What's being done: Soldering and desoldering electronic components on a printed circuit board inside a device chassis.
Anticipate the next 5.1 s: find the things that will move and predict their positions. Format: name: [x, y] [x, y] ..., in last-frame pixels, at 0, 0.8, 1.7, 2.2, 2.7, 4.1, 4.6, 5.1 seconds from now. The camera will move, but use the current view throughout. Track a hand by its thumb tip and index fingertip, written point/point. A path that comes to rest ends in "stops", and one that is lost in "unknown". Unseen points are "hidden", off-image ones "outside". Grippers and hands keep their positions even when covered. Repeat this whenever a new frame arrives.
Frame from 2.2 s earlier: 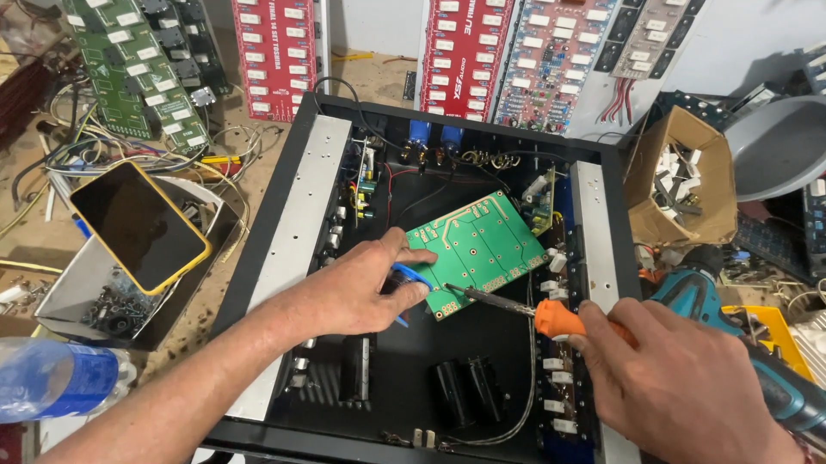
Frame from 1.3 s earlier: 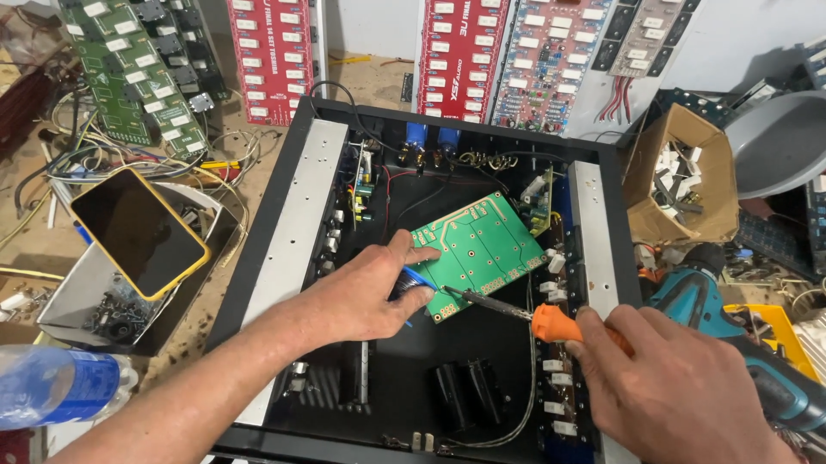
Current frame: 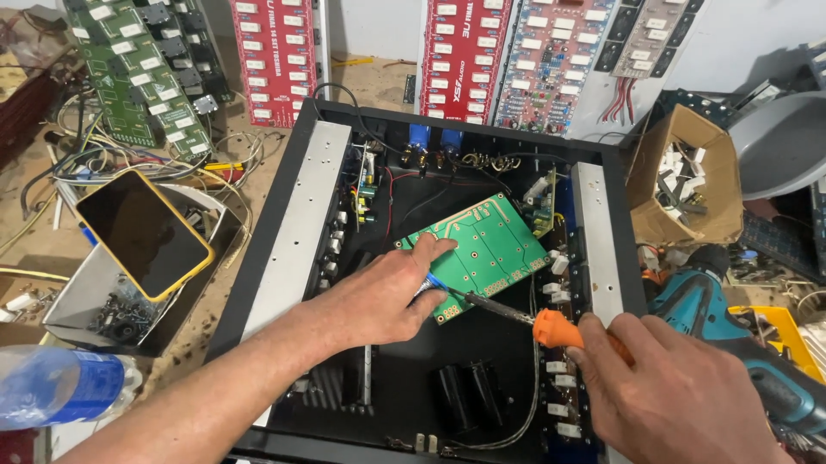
orange-handled soldering iron: [551, 329] [550, 329] [550, 332] [549, 333] [549, 335] [553, 318] [557, 296] [553, 269]
blue solder wire spool with yellow label: [430, 284] [436, 279] [411, 347] [427, 337] stops
left hand: [442, 299]/[443, 250] [449, 296]/[446, 249] [418, 303]/[413, 280] [450, 314]/[420, 257] [449, 313]/[430, 262] [448, 312]/[426, 263] [450, 312]/[422, 263] [451, 311]/[419, 266]
right hand: [579, 361]/[593, 333] [576, 365]/[591, 334] [573, 364]/[589, 335] [572, 363]/[589, 338] [569, 366]/[586, 337] [581, 349]/[585, 310] [579, 312]/[590, 291] [577, 274]/[593, 260]

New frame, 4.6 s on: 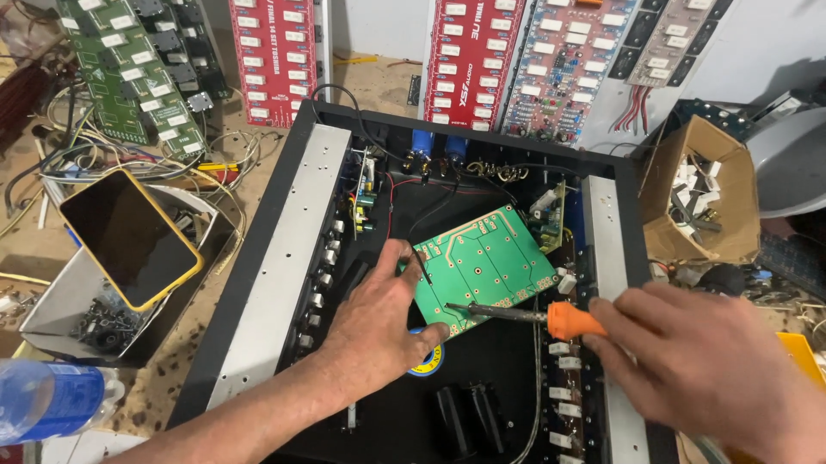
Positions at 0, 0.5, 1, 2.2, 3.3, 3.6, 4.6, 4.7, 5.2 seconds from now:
orange-handled soldering iron: [564, 321] [561, 292] [556, 276] [618, 210] [467, 231] [465, 232] [491, 262] [495, 258] [494, 265]
blue solder wire spool with yellow label: [425, 358] [425, 358] [425, 358] [425, 358] [425, 358] [420, 359] [427, 330] [429, 331] [414, 332]
small green printed circuit board: [479, 271] [480, 270] [480, 267] [483, 270] [461, 280] [462, 280] [473, 283] stops
left hand: [449, 333]/[421, 278] [450, 332]/[418, 282] [450, 330]/[423, 284] [454, 332]/[427, 277] [420, 357]/[391, 336] [447, 392]/[388, 372] [445, 382]/[435, 313] [449, 386]/[440, 317] [415, 378]/[442, 281]
right hand: [588, 340]/[600, 317] [587, 300]/[604, 285] [587, 276]/[591, 256] [637, 245]/[655, 227] [457, 295]/[497, 248] [457, 299]/[493, 252] [462, 332]/[493, 345] [469, 327]/[488, 336] [488, 331]/[500, 309]

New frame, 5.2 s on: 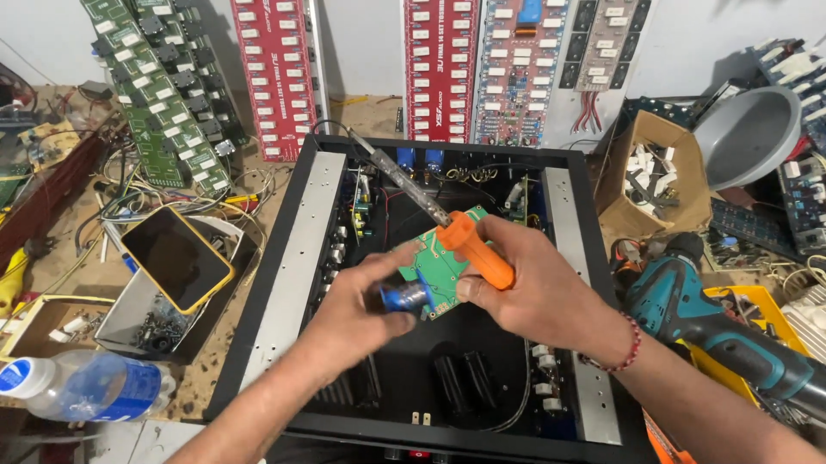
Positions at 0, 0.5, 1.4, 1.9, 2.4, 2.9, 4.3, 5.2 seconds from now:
orange-handled soldering iron: [457, 232] [464, 239] [537, 314] [530, 311] [527, 312] [523, 317] [520, 322] [515, 321]
blue solder wire spool with yellow label: [405, 296] [377, 342] hidden hidden hidden hidden hidden hidden
left hand: [407, 327]/[423, 254] [420, 320]/[418, 341] [374, 317]/[378, 312] [377, 317]/[384, 305] [382, 321]/[383, 310] [377, 322]/[381, 314] [385, 324]/[386, 317] [392, 318]/[393, 312]
right hand: [458, 283]/[466, 266] [472, 289]/[485, 273] [561, 343]/[546, 293] [552, 342]/[538, 291] [550, 344]/[536, 290] [545, 348]/[530, 293] [551, 358]/[527, 304] [546, 351]/[524, 304]

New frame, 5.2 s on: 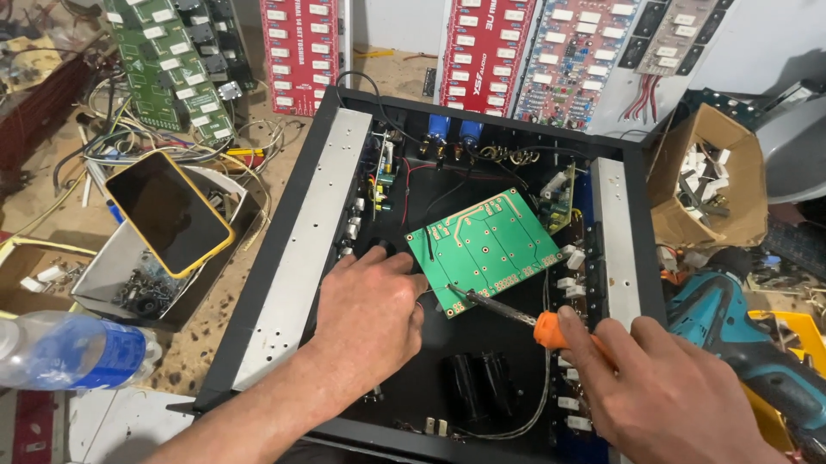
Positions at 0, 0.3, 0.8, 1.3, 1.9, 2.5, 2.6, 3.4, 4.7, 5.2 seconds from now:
left hand: [412, 310]/[413, 304] [411, 309]/[410, 309] [415, 310]/[412, 311] [416, 312]/[415, 312] [417, 312]/[417, 309] [418, 312]/[419, 309] [416, 314]/[419, 310] [422, 305]/[422, 304] [421, 311]/[423, 306] [435, 362]/[409, 345]

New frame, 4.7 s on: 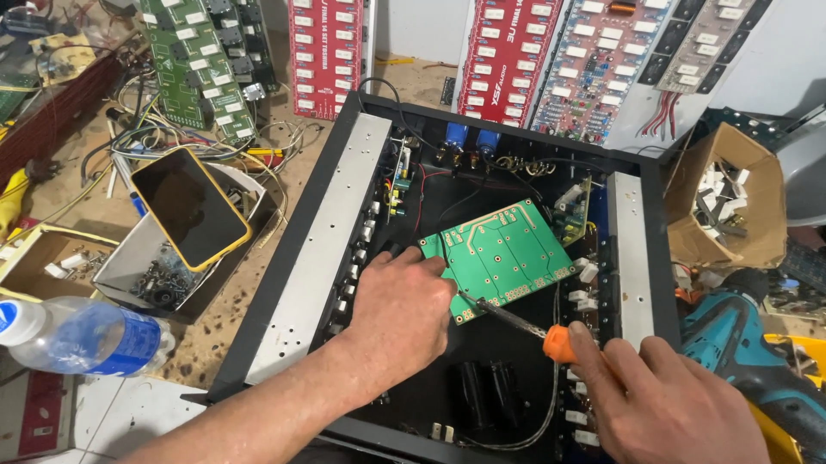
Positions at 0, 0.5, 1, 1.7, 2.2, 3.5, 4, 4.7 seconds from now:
orange-handled soldering iron: [559, 343] [561, 344] [559, 345] [566, 333] [572, 325] [585, 329] [620, 321] [564, 218]
left hand: [432, 317]/[435, 312] [444, 368]/[419, 350] [439, 363]/[457, 313] [414, 377]/[469, 312] [409, 384]/[471, 310] [404, 388]/[473, 310] [409, 382]/[470, 311] [416, 377]/[468, 312]
right hand: [605, 372]/[576, 325] [600, 374]/[577, 325] [597, 385]/[572, 327] [603, 386]/[577, 314] [616, 388]/[581, 311] [629, 379]/[599, 312] [654, 383]/[642, 310] [555, 249]/[595, 265]

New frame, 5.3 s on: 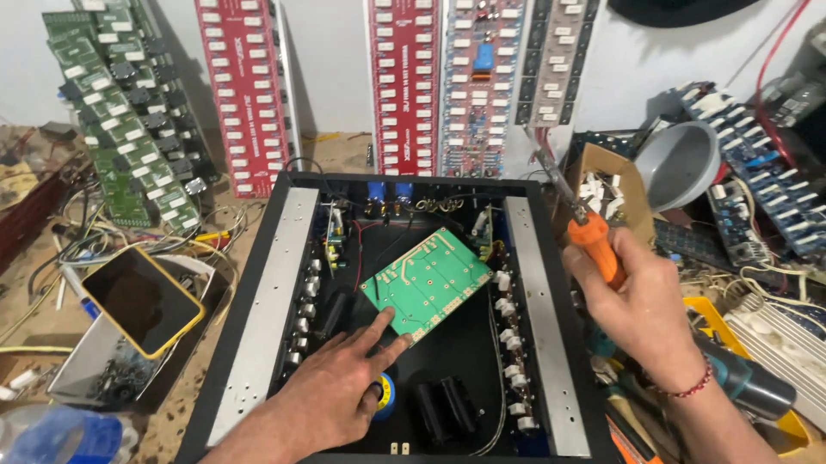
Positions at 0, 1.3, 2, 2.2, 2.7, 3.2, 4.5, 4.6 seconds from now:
orange-handled soldering iron: [587, 229] [551, 287] [502, 271] [498, 265] [499, 323] [496, 342] stops
blue solder wire spool with yellow label: [382, 393] [422, 375] [385, 375] [365, 389] hidden hidden hidden hidden
left hand: [371, 392]/[409, 335] [412, 386]/[462, 336] [410, 369]/[431, 316] [370, 402]/[417, 379] [339, 358]/[343, 348] [347, 348]/[352, 349] stops
right hand: [572, 256]/[597, 272] [519, 323]/[490, 306] [462, 339]/[460, 328] [457, 338]/[459, 325] [524, 343]/[512, 310] [517, 363]/[512, 335] [512, 364]/[507, 331] [511, 363]/[506, 331]

